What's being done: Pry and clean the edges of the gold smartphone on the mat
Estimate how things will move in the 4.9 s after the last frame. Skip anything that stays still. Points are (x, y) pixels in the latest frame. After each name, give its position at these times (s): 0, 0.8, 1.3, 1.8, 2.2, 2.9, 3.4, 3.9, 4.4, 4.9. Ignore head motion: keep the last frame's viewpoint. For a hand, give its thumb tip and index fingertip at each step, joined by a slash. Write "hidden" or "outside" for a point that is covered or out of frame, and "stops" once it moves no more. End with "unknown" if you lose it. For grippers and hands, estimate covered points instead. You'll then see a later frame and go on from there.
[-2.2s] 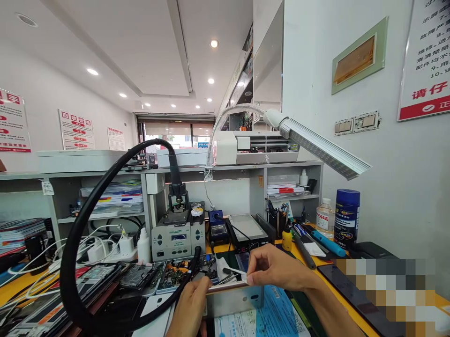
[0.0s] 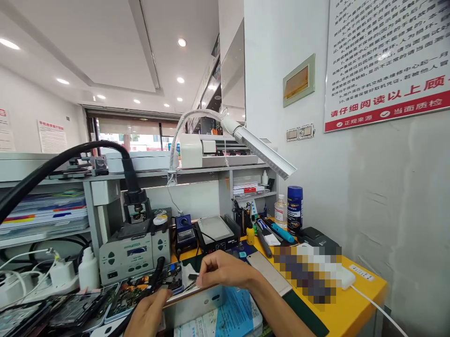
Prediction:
white cleaning wipe: hidden (211, 277) (211, 280) (209, 280) (202, 283) (210, 278) (210, 281) (222, 277) (222, 274) (216, 275)
left hand: (173, 282)/(171, 302) (187, 289)/(173, 312) (187, 289)/(174, 312) (188, 290)/(171, 314) (189, 292)/(166, 321) stops
right hand: (195, 289)/(202, 285) (209, 281)/(209, 277) (206, 280)/(208, 280) (201, 287)/(206, 287) (199, 287)/(203, 287) (203, 285)/(209, 284) (205, 283)/(208, 282) (214, 278)/(217, 276) (214, 280)/(221, 275) (206, 284)/(213, 281)

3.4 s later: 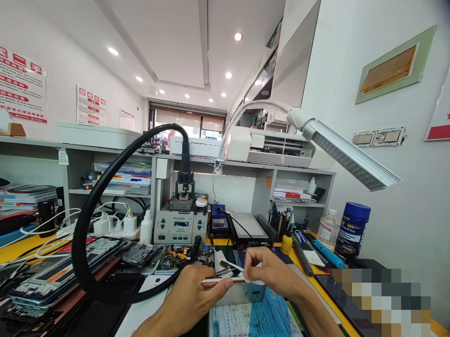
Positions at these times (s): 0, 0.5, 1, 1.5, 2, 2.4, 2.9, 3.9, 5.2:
white cleaning wipe: (252, 276) (264, 278) (265, 274) (258, 273) (250, 273) (244, 274) (255, 274) (262, 270) (260, 272)
right hand: (246, 276)/(250, 277) (255, 275)/(258, 274) (255, 277)/(262, 275) (248, 278)/(254, 278) (238, 276)/(244, 280) (237, 272)/(244, 278) (247, 272)/(251, 277) (252, 276)/(260, 277) (254, 285)/(251, 282)

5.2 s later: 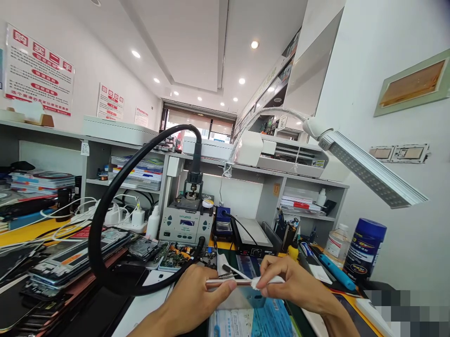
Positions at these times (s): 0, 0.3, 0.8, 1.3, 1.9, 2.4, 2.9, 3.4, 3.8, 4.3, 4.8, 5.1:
white cleaning wipe: (266, 280) (262, 280) (255, 279) (256, 276) (260, 276) (262, 278) (267, 278) (276, 286) (276, 287) (267, 284) (257, 285) (257, 282)
right hand: (259, 293)/(255, 290) (254, 290)/(249, 286) (243, 288)/(241, 286) (241, 277)/(244, 286) (248, 275)/(251, 286) (250, 285)/(252, 288) (259, 286)/(261, 288) (265, 282)/(267, 285) (261, 281)/(265, 285) (250, 274)/(259, 290) (241, 276)/(245, 291) (241, 286)/(242, 291)

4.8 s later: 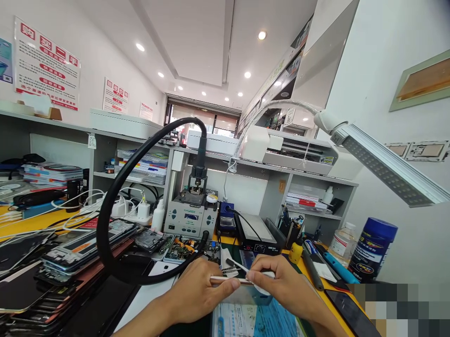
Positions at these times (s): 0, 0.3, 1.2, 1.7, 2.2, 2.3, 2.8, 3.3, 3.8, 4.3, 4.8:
white cleaning wipe: (262, 281) (262, 278) (277, 279) (280, 283) (268, 279) (265, 279) (263, 276) (264, 276) (266, 279) (273, 280) (275, 277)
right hand: (246, 270)/(250, 286) (246, 281)/(246, 286) (262, 276)/(267, 279) (264, 274)/(270, 281) (252, 268)/(260, 283) (249, 268)/(256, 283) (245, 276)/(246, 283) (247, 277)/(250, 280) (250, 268)/(255, 282) (257, 267)/(264, 285) (262, 276)/(261, 280)

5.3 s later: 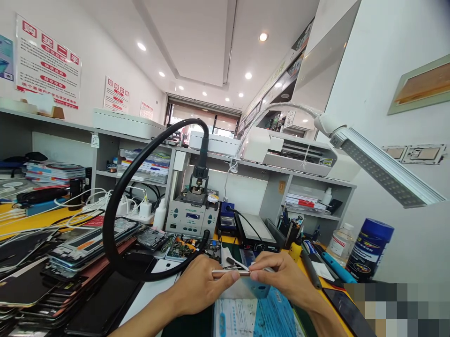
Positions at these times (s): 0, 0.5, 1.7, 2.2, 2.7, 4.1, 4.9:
gold smartphone: (240, 285) (241, 285) (239, 284) (225, 256) (220, 245) (197, 260) (212, 273)
white cleaning wipe: (266, 271) (267, 270) (264, 272) (295, 256) (286, 267) stops
thin metal pry tool: hidden hidden hidden hidden hidden (228, 268) (239, 250)
left hand: (237, 273)/(209, 286) (238, 273)/(213, 286) (247, 285)/(224, 297) (228, 243)/(224, 248) (210, 227)/(221, 233) (208, 225)/(209, 240) (217, 234)/(220, 248)
right hand: (250, 273)/(247, 273) (255, 273)/(254, 276) (258, 279)/(253, 274) (291, 234)/(287, 236) (287, 233)/(281, 246) (242, 267)/(241, 272) (241, 251)/(240, 257)

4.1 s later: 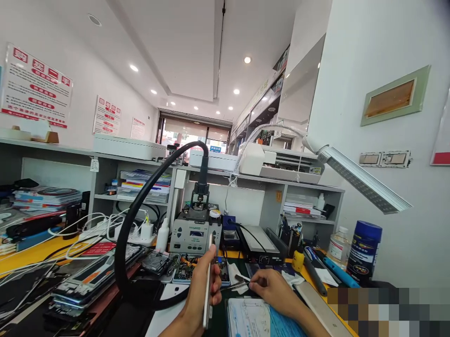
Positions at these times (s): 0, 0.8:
gold smartphone: (209, 281) (225, 292)
thin metal pry tool: (237, 286) (246, 265)
left hand: (216, 243)/(218, 258) (227, 251)/(229, 265)
right hand: (251, 283)/(250, 288) (248, 266)/(247, 273)

